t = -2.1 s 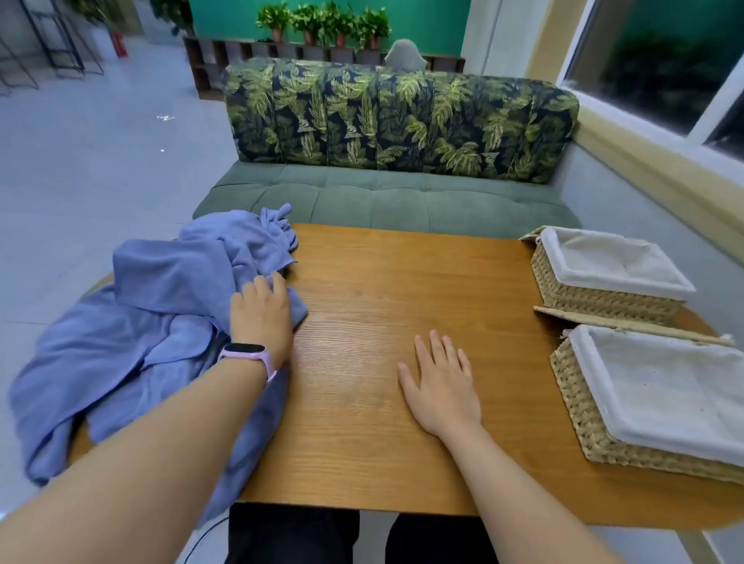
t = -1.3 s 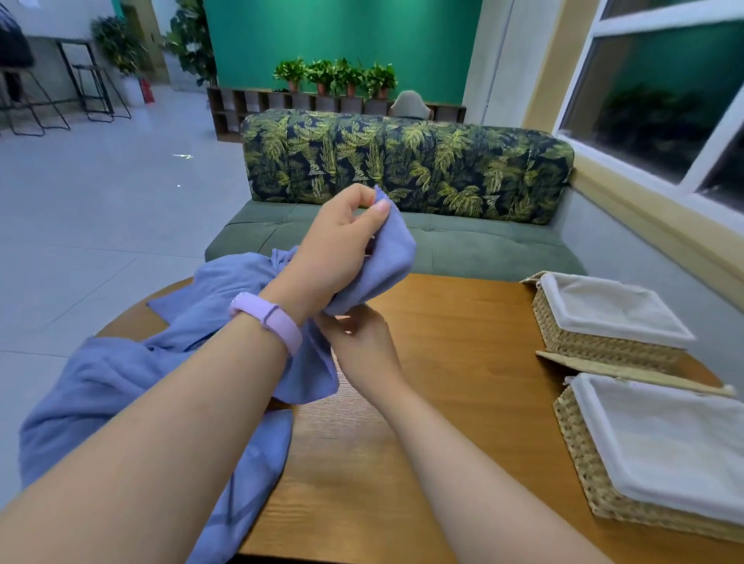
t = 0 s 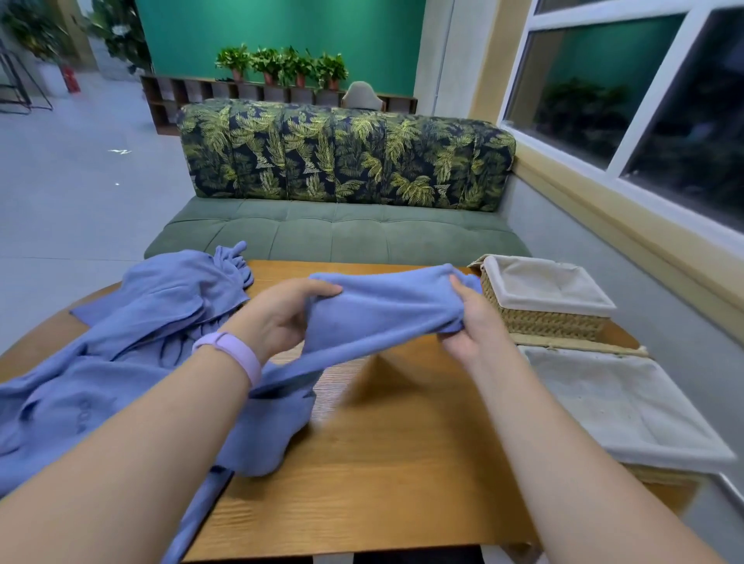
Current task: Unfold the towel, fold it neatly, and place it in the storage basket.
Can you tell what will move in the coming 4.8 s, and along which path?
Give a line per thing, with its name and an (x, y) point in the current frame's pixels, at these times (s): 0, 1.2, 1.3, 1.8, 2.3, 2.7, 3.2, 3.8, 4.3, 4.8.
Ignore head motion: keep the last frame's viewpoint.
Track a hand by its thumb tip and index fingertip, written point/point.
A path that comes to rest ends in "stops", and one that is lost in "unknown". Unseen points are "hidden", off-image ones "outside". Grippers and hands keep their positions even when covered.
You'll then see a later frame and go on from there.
blue towel: (366, 320) (385, 300) (414, 273) (520, 173) (433, 279) (369, 371) (367, 394) (361, 395) (353, 381) (349, 352)
blue towel: (250, 436) (267, 469) (278, 454) (292, 446) (196, 426) (179, 406) stops
left hand: (345, 296)/(349, 295) (388, 352)/(381, 323) (377, 363)/(366, 357) (324, 431)/(320, 416) (200, 362)/(200, 362) (375, 230)/(395, 268) (327, 278)/(300, 323) (299, 370)/(295, 362) (365, 353)/(331, 325) (337, 309)/(322, 285)
right hand: (443, 278)/(456, 286) (440, 213)/(431, 209) (474, 166)/(465, 175) (653, 6)/(613, 10) (430, 170)/(419, 137) (363, 271)/(366, 249) (433, 311)/(421, 325) (409, 325)/(401, 341) (352, 347)/(367, 323) (349, 305)/(372, 284)

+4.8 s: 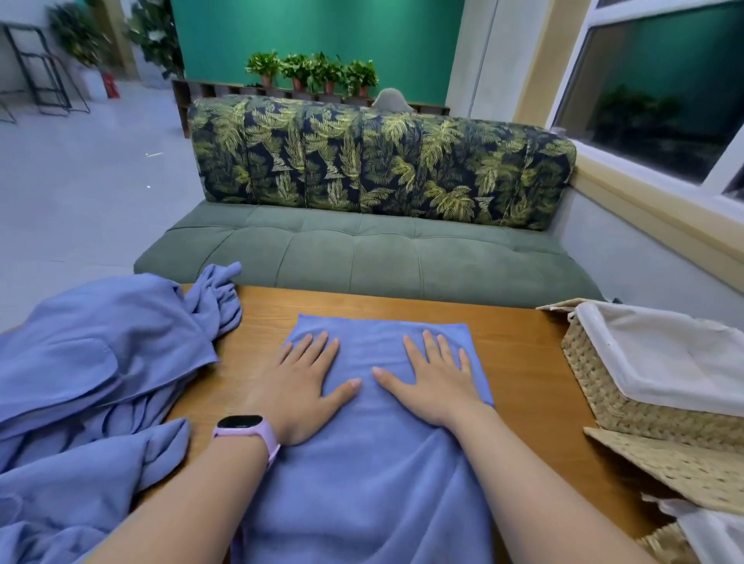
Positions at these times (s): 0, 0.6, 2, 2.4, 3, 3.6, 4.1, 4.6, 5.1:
blue towel: (372, 448) (369, 404) (386, 505) (386, 532) outside (377, 560) outside outside outside
left hand: (357, 382)/(336, 333) (355, 344)/(339, 309) (233, 524)/(232, 468) outside outside (242, 556)/(274, 551) outside outside outside
right hand: (375, 370)/(408, 333) (376, 338)/(398, 307) outside/(492, 557) outside outside (477, 561)/(454, 544) outside outside outside

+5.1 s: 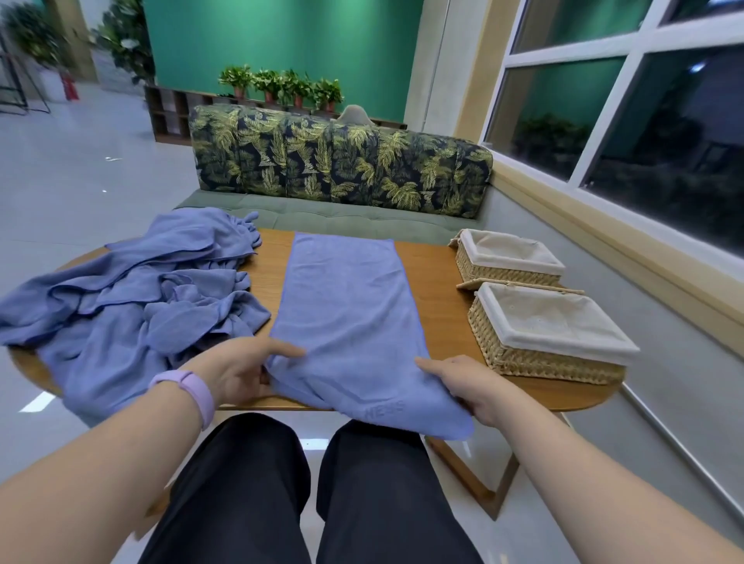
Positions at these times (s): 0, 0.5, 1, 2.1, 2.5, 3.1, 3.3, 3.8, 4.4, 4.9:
blue towel: (349, 320) (353, 330) (357, 347) (353, 308) (348, 278) (342, 273) (341, 282) (343, 288) (342, 289) (342, 307)
left hand: (307, 358)/(309, 351) (273, 394)/(289, 377) (248, 415)/(295, 406) (265, 332)/(264, 336) (268, 260)/(268, 274) (278, 221)/(276, 235) (282, 223)/(279, 239) (296, 227)/(281, 233) (337, 248)/(325, 238) (337, 268)/(323, 254)
right hand: (409, 363)/(418, 385) (433, 383)/(427, 395) (442, 428)/(459, 429) (467, 339)/(450, 332) (430, 263)/(423, 267) (396, 231)/(406, 227) (389, 233)/(396, 230) (389, 228)/(391, 234) (342, 253)/(356, 242) (344, 274)/(357, 260)

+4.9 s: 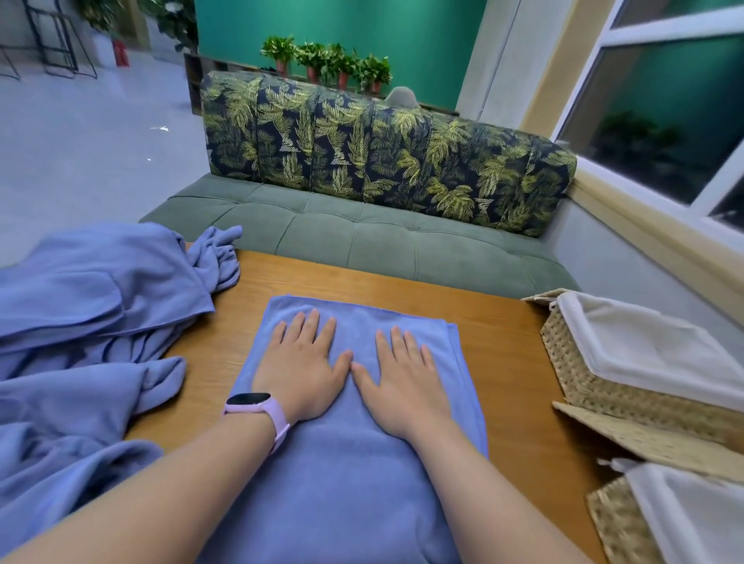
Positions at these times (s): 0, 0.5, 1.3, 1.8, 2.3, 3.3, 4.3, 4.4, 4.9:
blue towel: (349, 419) (341, 473) (342, 512) (343, 530) (342, 534) (341, 485) (355, 392) stops
left hand: (347, 349)/(329, 315) (314, 399)/(298, 356) outside/(281, 486) outside/(289, 559) outside (187, 428)/(162, 466) (283, 301)/(279, 297) (332, 352)/(342, 335) (346, 375)/(324, 329)
right hand: (358, 363)/(384, 329) (382, 423)/(395, 379) outside/(454, 496) outside outside (539, 525)/(535, 548) (421, 325)/(439, 326) (379, 348)/(391, 347) (374, 387)/(406, 342)

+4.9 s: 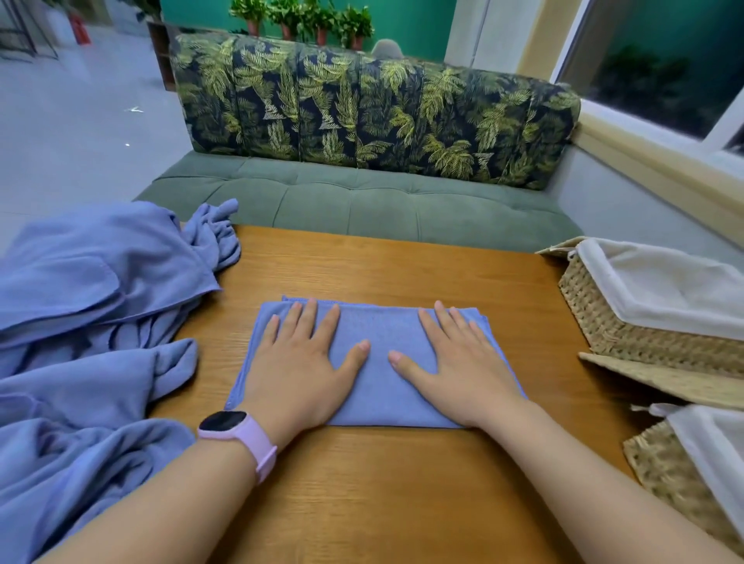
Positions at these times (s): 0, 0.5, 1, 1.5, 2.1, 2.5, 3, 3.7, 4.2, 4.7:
blue towel: (374, 363) (373, 368) (375, 457) (390, 483) outside outside outside outside (407, 432) (395, 412)
left hand: (364, 346)/(335, 300) (366, 359)/(332, 306) (360, 448)/(304, 370) (365, 487)/(318, 471) (410, 472)/(370, 390) outside/(276, 550) outside outside (339, 355)/(325, 395) (333, 344)/(299, 357)
right hand: (394, 355)/(422, 306) (402, 361)/(429, 312) (409, 452)/(445, 380) (450, 493)/(496, 450) outside outside outside outside (478, 382)/(478, 382) (452, 369)/(458, 370)

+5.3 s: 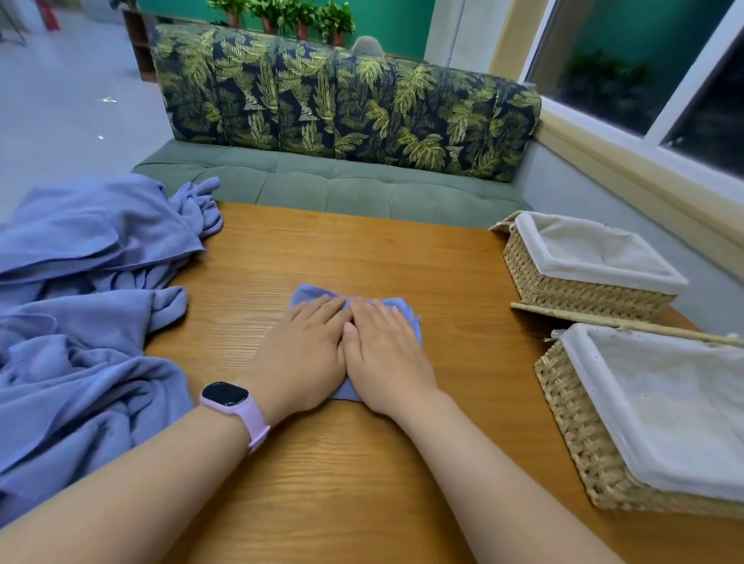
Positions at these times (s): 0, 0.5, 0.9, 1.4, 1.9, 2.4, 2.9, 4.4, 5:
blue towel: (352, 341) (344, 344) (343, 354) (338, 400) (330, 426) (333, 418) (338, 404) (351, 351) (364, 358)
left hand: (348, 334)/(353, 310) (350, 338)/(314, 289) (347, 349)/(312, 299) (311, 354)/(280, 335) (305, 394)/(254, 399) (295, 408)/(282, 395) (286, 440)/(301, 408) (331, 307)/(304, 314) (366, 346)/(357, 311)
right hand: (346, 326)/(342, 305) (348, 329)/(364, 300) (345, 343)/(363, 311) (367, 411)/(396, 394) (335, 462)/(381, 438) (300, 532)/(324, 432) (353, 476)/(344, 435) (377, 324)/(406, 332) (379, 326)/(404, 335)

